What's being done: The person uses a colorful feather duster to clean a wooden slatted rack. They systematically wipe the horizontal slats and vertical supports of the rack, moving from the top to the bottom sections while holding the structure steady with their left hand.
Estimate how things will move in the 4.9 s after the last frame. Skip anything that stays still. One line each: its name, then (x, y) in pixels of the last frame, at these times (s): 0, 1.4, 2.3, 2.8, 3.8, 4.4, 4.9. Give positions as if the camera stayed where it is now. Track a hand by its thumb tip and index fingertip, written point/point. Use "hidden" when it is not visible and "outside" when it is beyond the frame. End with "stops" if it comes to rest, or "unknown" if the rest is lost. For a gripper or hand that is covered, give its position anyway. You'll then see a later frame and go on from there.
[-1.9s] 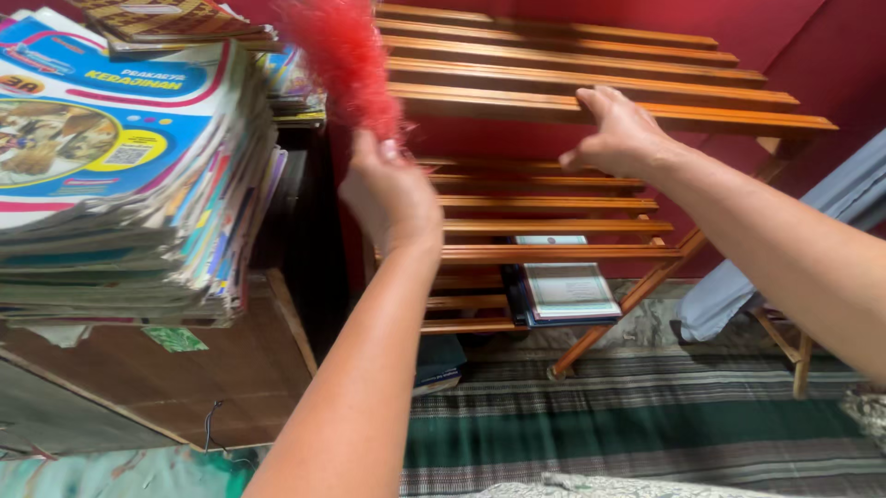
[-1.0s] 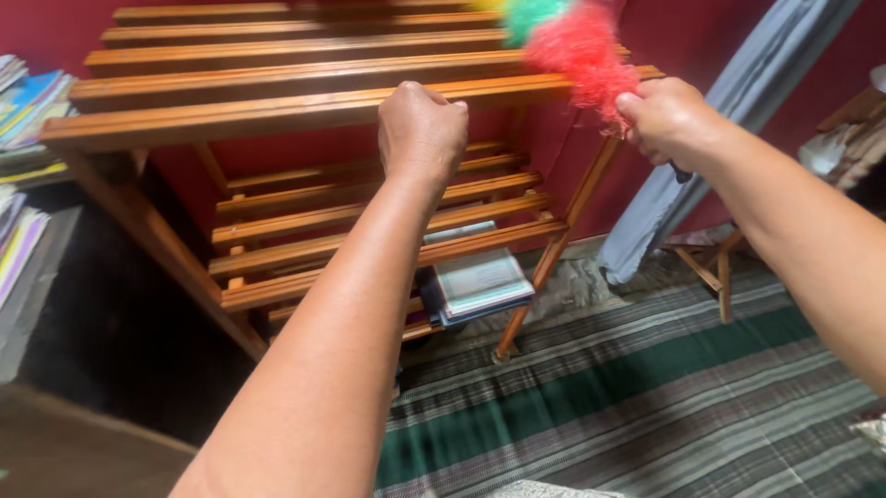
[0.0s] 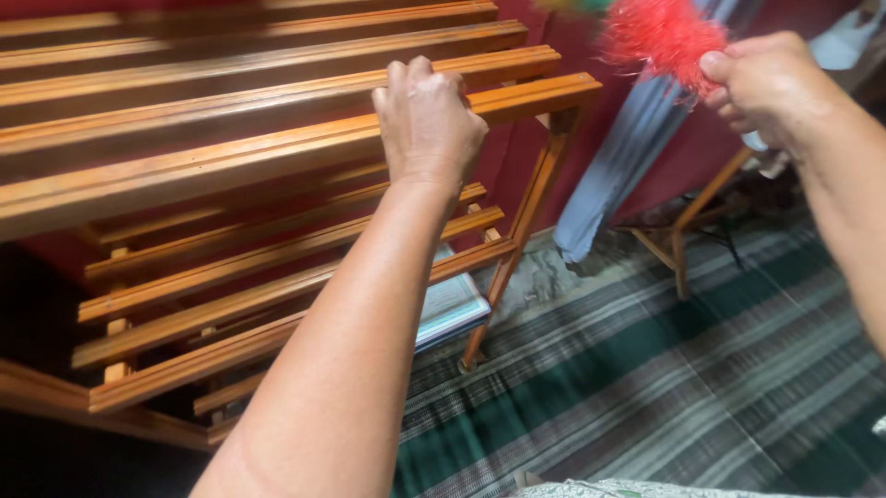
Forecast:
red, green and yellow feather duster: (640, 25) (539, 230) (590, 209) (605, 185) (512, 169) (541, 164) (497, 176)
left hand: (455, 104)/(460, 101) (520, 116)/(526, 70) (502, 148)/(505, 70) (479, 165)/(516, 73) (486, 170)/(513, 80) (485, 174)/(515, 84) (483, 169)/(505, 91)
right hand: (703, 58)/(699, 81) (574, 234)/(575, 246) (652, 275)/(650, 295) (650, 305)/(641, 315) (560, 209)/(560, 225) (550, 211)/(551, 225) (552, 238)/(554, 251)

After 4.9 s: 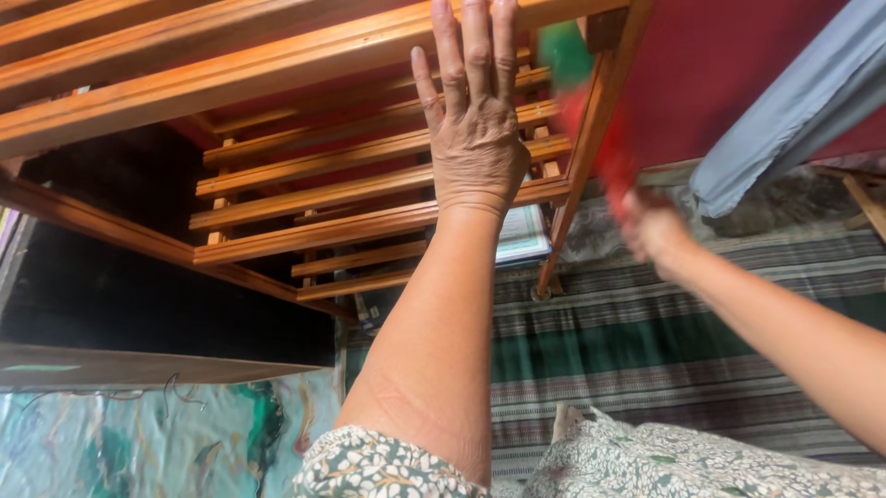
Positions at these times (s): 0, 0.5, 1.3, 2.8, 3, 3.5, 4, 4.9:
red, green and yellow feather duster: (581, 108) (572, 134) (656, 46) (391, 343) (305, 357) (325, 283) (301, 310) (307, 176)
left hand: (490, 114)/(499, 6) (496, 109)/(497, 4) (488, 111)/outside (296, 287)/(288, 268) (257, 300)/(263, 285) (249, 330)/(261, 314) (239, 316)/(254, 300) (77, 232)/(68, 226)
right hand: (638, 200)/(633, 218) (630, 215)/(625, 230) (689, 119)/(678, 153) (419, 420)/(420, 455) (390, 459)/(393, 438) (415, 355)/(425, 380) (387, 337)/(400, 359) (355, 262)/(358, 278)

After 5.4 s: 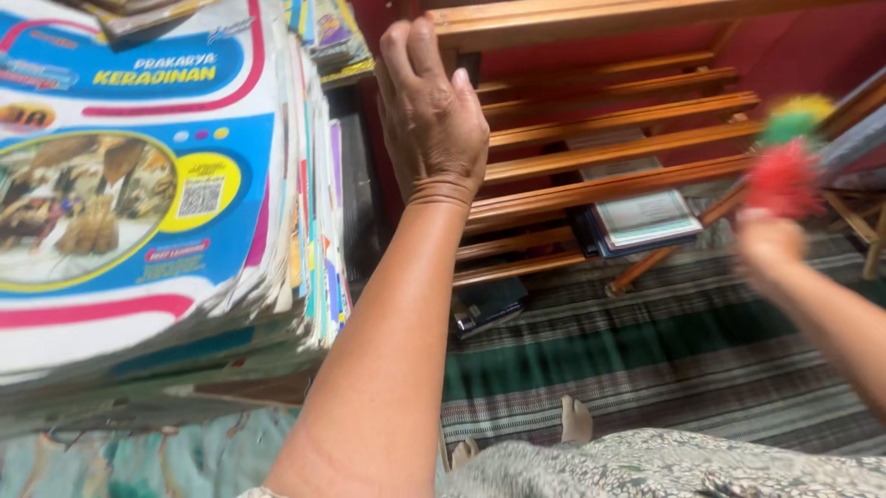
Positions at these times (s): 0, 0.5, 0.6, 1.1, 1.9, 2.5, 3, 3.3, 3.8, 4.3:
red, green and yellow feather duster: (786, 155) (711, 149) (714, 159) (796, 178) (609, 146) (678, 44) (673, 49) (705, 28) (523, 228) (510, 244)
left hand: (450, 76)/(435, 34) (471, 93)/(487, 0) (468, 107)/(487, 4) (465, 113)/(486, 5) (496, 127)/(488, 3) (469, 129)/outside (468, 130)/outside (465, 129)/outside (456, 120)/outside (451, 122)/(501, 5)
right hand: (729, 224)/(728, 221) (729, 228)/(729, 233) (703, 241)/(700, 242) (760, 259)/(759, 262) (741, 220)/(740, 225) (800, 82)/(795, 103) (771, 71)/(766, 98) (721, 80)/(692, 102) (570, 282)/(583, 320) (569, 305)/(583, 338)

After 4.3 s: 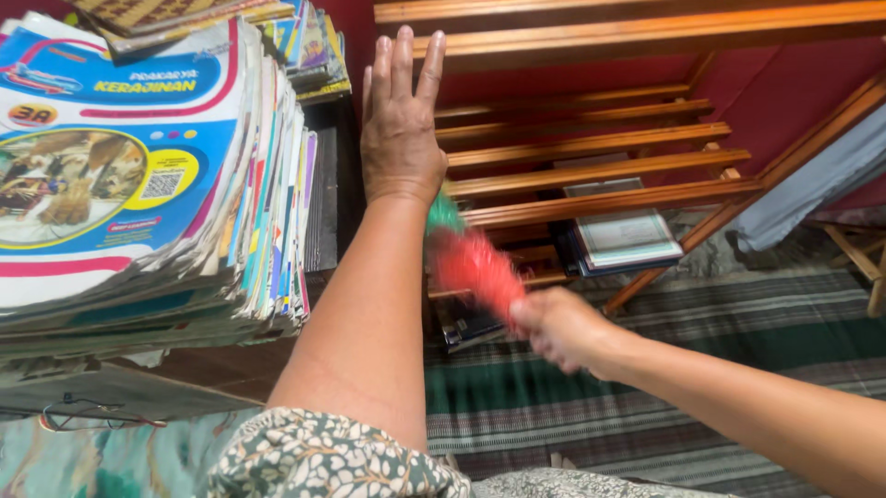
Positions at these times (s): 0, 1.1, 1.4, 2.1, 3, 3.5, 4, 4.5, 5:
red, green and yellow feather duster: (457, 246) (465, 166) (468, 132) (737, 73) (768, 141) outside (836, 245) outside outside
left hand: (401, 132)/(437, 30) (427, 126)/(435, 41) (430, 117)/(430, 38) (484, 124)/(479, 26) (692, 107)/(728, 16) (688, 133)/(735, 16) (692, 125)/(758, 20) (703, 123)/(749, 21) (567, 128)/(577, 22)
right hand: (510, 306)/(520, 338) (487, 186)/(487, 204) (486, 171)/(484, 191) (776, 85)/(766, 100) (833, 183)/(834, 207) outside outside outside outside

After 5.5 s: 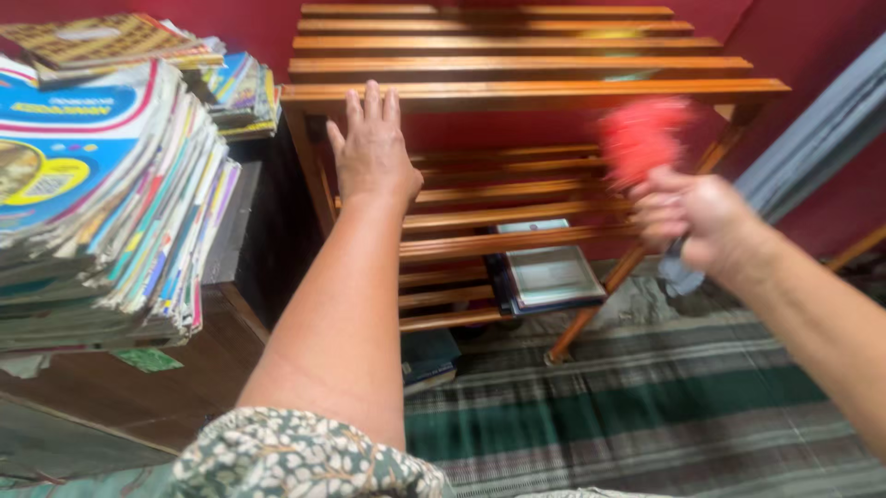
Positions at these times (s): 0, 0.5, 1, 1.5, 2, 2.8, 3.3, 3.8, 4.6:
red, green and yellow feather duster: (640, 122) (555, 112) (457, 141) (422, 141) (364, 180) (534, 241) (503, 206) (464, 223) (627, 302)
left hand: (397, 172)/(387, 86) (391, 172)/(394, 86) (390, 172)/(391, 85) (381, 167)/(394, 93) (322, 169)/(319, 86) (334, 181)/(320, 99) (330, 180)/(314, 92) (334, 177)/(315, 98) (417, 286)/(414, 241)
right hand: (655, 170)/(648, 188) (609, 154)/(609, 175) (555, 170)/(561, 192) (474, 160)/(470, 179) (395, 229)/(397, 250) (570, 320)/(571, 342) (550, 289)/(550, 298) (544, 284)/(540, 288) (672, 369)/(670, 382)

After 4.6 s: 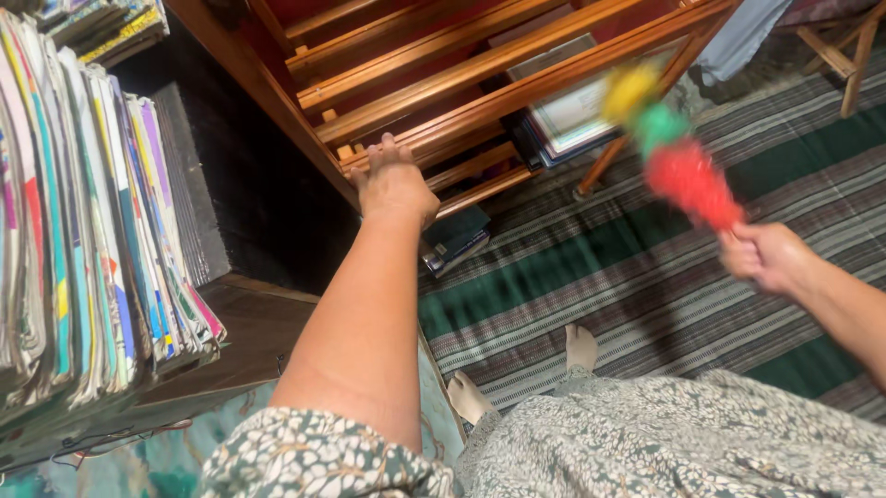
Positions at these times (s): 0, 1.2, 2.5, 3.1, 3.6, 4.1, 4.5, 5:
red, green and yellow feather duster: (671, 152) (449, 118) (817, 193) outside outside outside outside outside
left hand: (418, 209)/(397, 146) (397, 207)/(379, 167) (420, 167)/(412, 160) (591, 125)/(577, 91) (632, 94)/(617, 73) outside outside outside
right hand: (729, 222)/(729, 237) (526, 165)/(531, 177) (860, 217)/(844, 245) (871, 113)/(859, 144) outside/(881, 113) outside outside/(779, 8) (723, 22)/(734, 34)

